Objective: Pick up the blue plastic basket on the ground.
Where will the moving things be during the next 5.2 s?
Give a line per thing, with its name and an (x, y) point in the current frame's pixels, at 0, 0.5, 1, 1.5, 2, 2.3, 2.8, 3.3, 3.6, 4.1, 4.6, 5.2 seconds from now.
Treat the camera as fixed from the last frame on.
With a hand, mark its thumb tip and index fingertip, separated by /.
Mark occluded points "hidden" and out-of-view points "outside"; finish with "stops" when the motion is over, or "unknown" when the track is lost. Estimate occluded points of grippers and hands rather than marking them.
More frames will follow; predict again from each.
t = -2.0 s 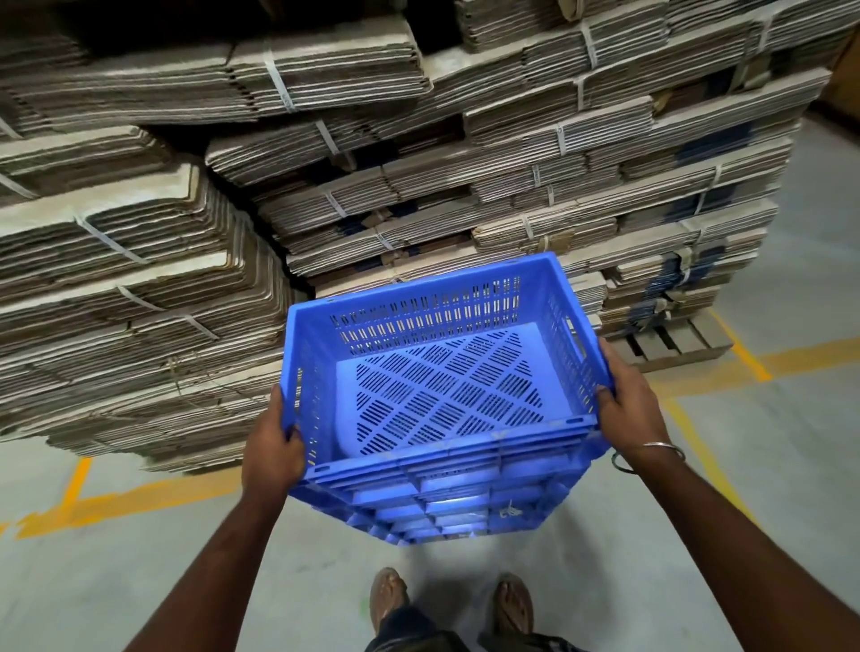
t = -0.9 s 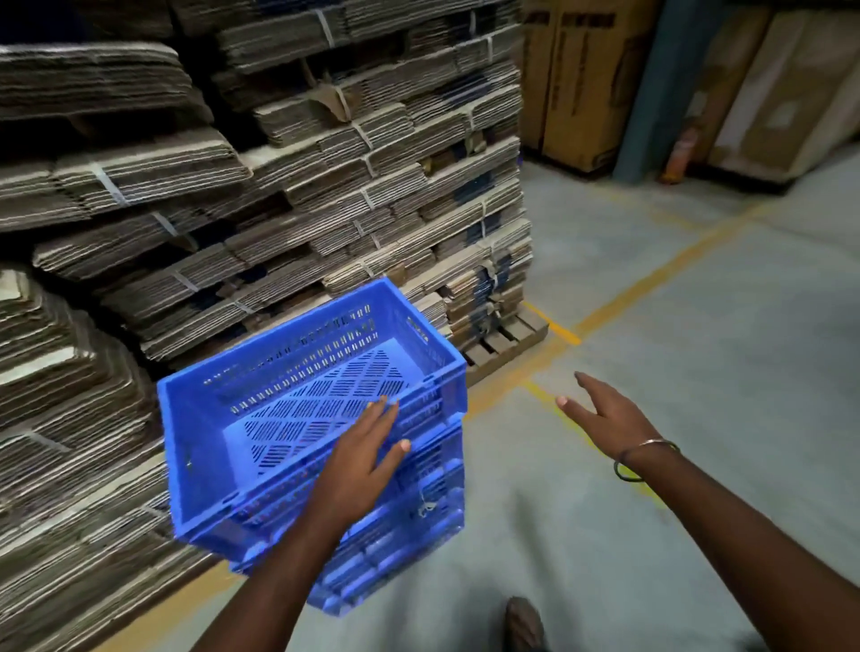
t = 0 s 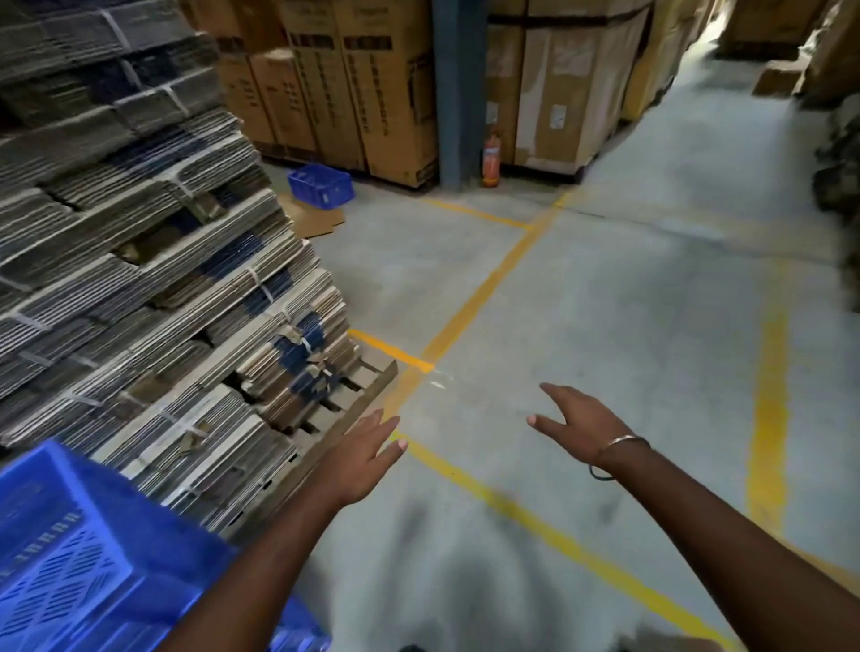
left hand: (402, 441)/(398, 412) (406, 313)/(397, 304) (400, 239)/(392, 235) (386, 191)/(375, 195) (345, 148)/(335, 163) (325, 142)/(317, 146) (291, 128)/(283, 133) (263, 118)/(259, 123) (274, 115)/(272, 118) (280, 116)/(280, 121) (290, 135)/(293, 140) (297, 176)/(300, 176)
right hand: (531, 418)/(545, 385) (495, 312)/(507, 294) (474, 239)/(480, 229) (442, 181)/(444, 176) (397, 149)/(400, 146) (382, 139)/(386, 137) (341, 126)/(344, 125) (319, 122)/(327, 123) (318, 127)/(327, 130) (308, 128)/(317, 131) (306, 153)/(313, 159) (324, 191)/(332, 193)

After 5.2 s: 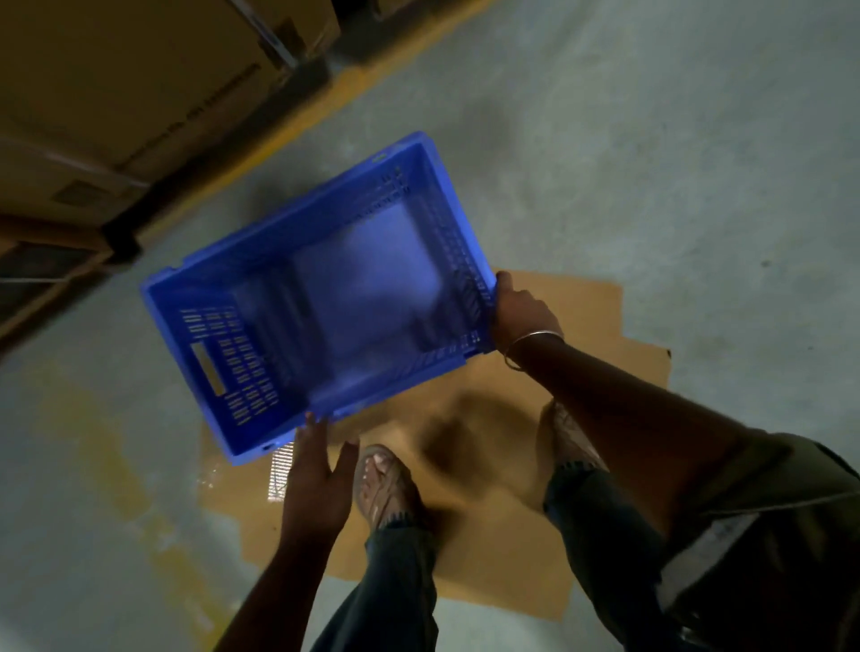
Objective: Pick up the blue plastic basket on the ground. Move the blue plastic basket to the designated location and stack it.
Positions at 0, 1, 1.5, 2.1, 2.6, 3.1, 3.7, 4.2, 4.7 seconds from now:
blue plastic basket with solid bottom: (327, 298) (584, 342) outside hidden hidden hidden hidden hidden hidden
left hand: (349, 442)/(323, 414) (407, 411)/(372, 393) unknown
right hand: (499, 317)/(504, 283) outside unknown

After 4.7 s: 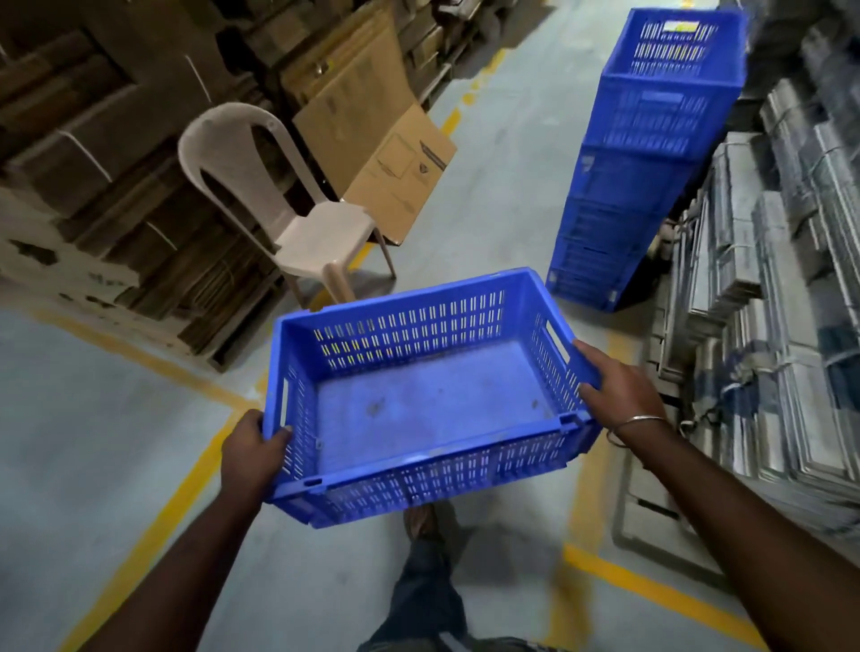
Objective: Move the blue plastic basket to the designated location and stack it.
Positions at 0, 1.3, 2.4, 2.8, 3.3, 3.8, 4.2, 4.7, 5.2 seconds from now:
blue plastic basket with solid bottom: (425, 399) (417, 126) (506, 2) outside outside outside outside outside outside
left hand: (286, 429)/(275, 432) (342, 144)/(335, 145) outside outside outside outside outside outside outside
right hand: (585, 391)/(576, 340) (498, 119)/(505, 98) (545, 12)/outside outside outside outside outside outside outside

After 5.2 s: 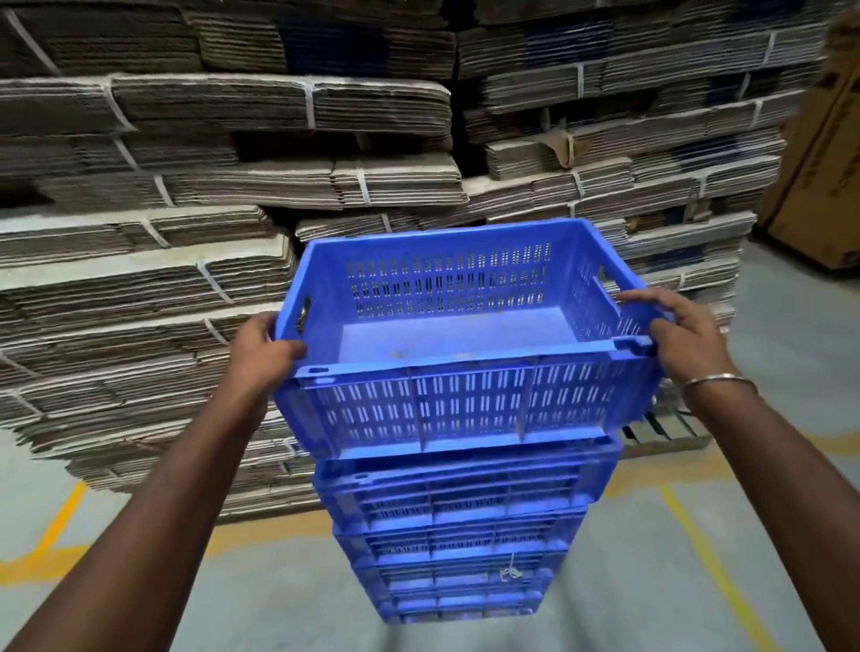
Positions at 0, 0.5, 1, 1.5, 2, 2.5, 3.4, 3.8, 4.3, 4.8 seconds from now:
blue plastic basket with solid bottom: (460, 336) (460, 359) (469, 361) (467, 363) (459, 367) (458, 369) (463, 360) stops
left hand: (304, 351)/(301, 324) (309, 380)/(298, 358) (310, 390)/(310, 373) (301, 378)/(301, 369) (294, 379)/(293, 368) (287, 379)/(290, 368) (297, 385)/(298, 371) (305, 384)/(307, 366) (303, 382)/(303, 366) (287, 379)/(293, 362)
right hand: (656, 334)/(622, 303) (628, 345)/(604, 321) (622, 351)/(619, 359) (627, 350)/(615, 344) (628, 347)/(618, 341) (644, 348)/(625, 342) (629, 348)/(616, 345) (638, 346)/(619, 343) (639, 349)/(622, 343) (636, 358)/(622, 348)

